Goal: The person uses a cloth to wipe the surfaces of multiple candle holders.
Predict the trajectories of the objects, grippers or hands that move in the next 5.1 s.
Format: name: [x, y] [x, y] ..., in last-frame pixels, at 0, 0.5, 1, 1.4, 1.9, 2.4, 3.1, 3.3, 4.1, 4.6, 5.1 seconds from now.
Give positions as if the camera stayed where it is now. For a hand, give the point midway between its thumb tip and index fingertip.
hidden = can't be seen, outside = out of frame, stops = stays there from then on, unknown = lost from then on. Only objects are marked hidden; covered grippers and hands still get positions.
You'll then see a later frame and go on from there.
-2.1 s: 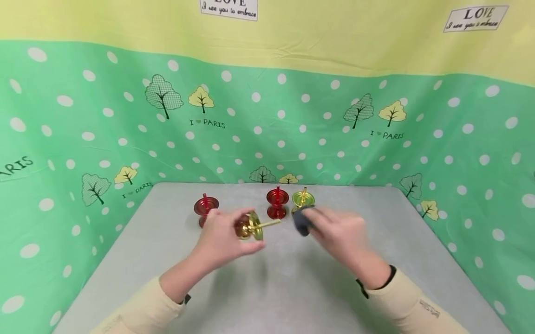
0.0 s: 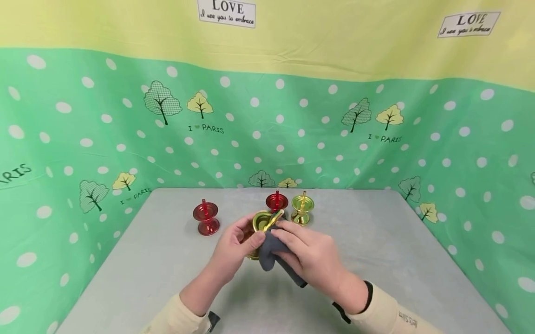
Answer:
gold candle holder: [261, 230] [262, 231] [266, 242] [263, 243] [264, 230] [263, 232] [260, 236] [256, 250] [255, 250] [256, 252] [258, 245]
dark gray cloth: [275, 250] [278, 251] [286, 246] [284, 251] [279, 244] [279, 255] [277, 243] [278, 255] [283, 259] [285, 262] [288, 258]
left hand: [264, 224] [263, 227] [265, 224] [264, 230] [266, 226] [263, 229] [263, 231] [259, 236] [257, 244] [259, 247] [263, 241]
right hand: [270, 241] [272, 244] [280, 239] [277, 243] [275, 240] [273, 247] [273, 245] [268, 254] [271, 254] [272, 256] [274, 252]

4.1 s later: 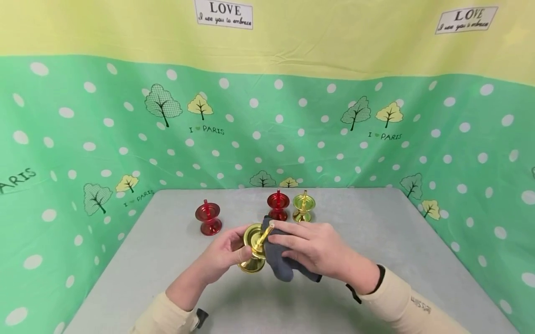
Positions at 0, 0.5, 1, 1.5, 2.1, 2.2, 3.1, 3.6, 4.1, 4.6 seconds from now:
gold candle holder: [255, 248] [257, 250] [258, 243] [259, 249] [261, 245] [263, 252] [264, 222] [265, 216] [262, 215] [260, 217]
dark gray cloth: [283, 256] [285, 259] [287, 256] [289, 260] [294, 268] [296, 270] [286, 254] [275, 246] [280, 247] [282, 246]
left hand: [257, 242] [259, 246] [263, 239] [264, 240] [265, 238] [265, 245] [259, 214] [261, 213] [258, 212] [255, 214]
right hand: [270, 252] [272, 254] [274, 250] [277, 252] [278, 259] [282, 259] [279, 232] [271, 227] [276, 218] [272, 220]

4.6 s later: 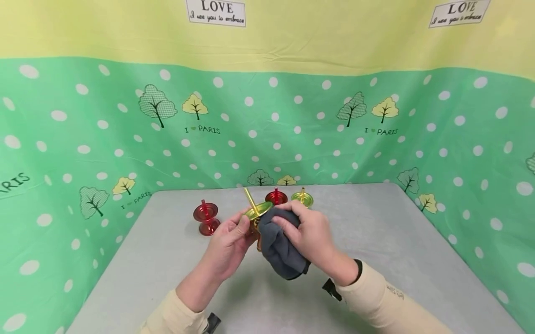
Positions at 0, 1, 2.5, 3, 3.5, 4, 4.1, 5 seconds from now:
dark gray cloth: [279, 245] [262, 240] [266, 249] [265, 248] [263, 243] [267, 247] [269, 247] [274, 245]
right hand: [269, 219] [257, 228] [261, 230] [260, 230] [257, 235] [260, 227] [262, 226] [265, 228]

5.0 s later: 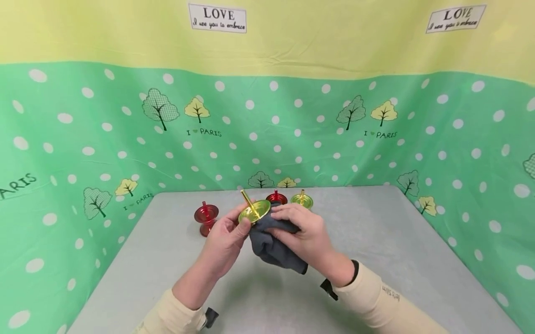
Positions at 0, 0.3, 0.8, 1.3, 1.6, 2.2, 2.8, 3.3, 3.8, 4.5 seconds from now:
dark gray cloth: [273, 244] [273, 246] [269, 248] [275, 248] [280, 247] [270, 244] [286, 249] [277, 248] [270, 228] [262, 238]
right hand: [264, 228] [266, 231] [265, 229] [265, 224] [266, 232] [261, 243] [274, 237] [268, 240] [262, 232] [256, 236]

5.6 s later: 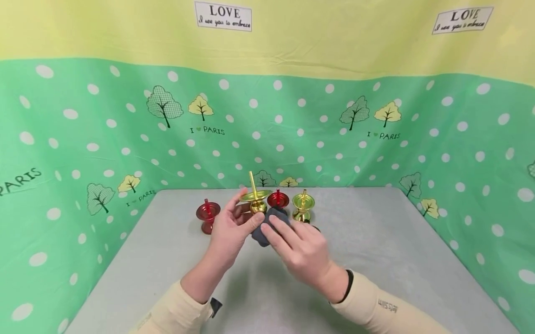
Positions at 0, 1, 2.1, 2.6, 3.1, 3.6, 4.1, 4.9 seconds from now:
gold candle holder: [257, 205] [251, 212] [248, 213] [237, 212] [249, 207] [251, 203] stops
dark gray cloth: [272, 227] [266, 238] [268, 247] [310, 260] [324, 255] [322, 252] [307, 249] [315, 251]
left hand: [252, 203] [247, 205] [242, 202] [231, 207] [242, 205] [245, 200] [250, 202] [202, 207]
right hand: [263, 232] [257, 237] [263, 239] [296, 244] [311, 237] [308, 233] [297, 230] [304, 231]

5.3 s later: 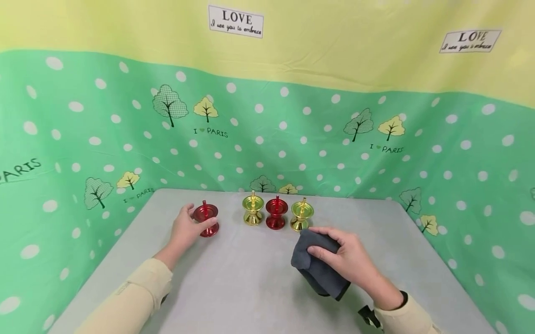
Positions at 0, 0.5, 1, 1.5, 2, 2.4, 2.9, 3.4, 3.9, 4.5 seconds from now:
red candle holder: [206, 219] [208, 221] [206, 218] [231, 219] [256, 238] [229, 226] [256, 239] [253, 252] [253, 239] [253, 231]
dark gray cloth: [317, 263] [316, 264] [317, 264] [293, 237] [284, 232] [281, 240] [278, 250] [276, 251] [270, 247] [277, 252]
left hand: [198, 213] [202, 216] [204, 210] [236, 219] [266, 244] [238, 228] [261, 230] [264, 239] [259, 236] [259, 227]
right hand: [306, 242] [306, 243] [307, 242] [288, 233] [267, 239] unknown

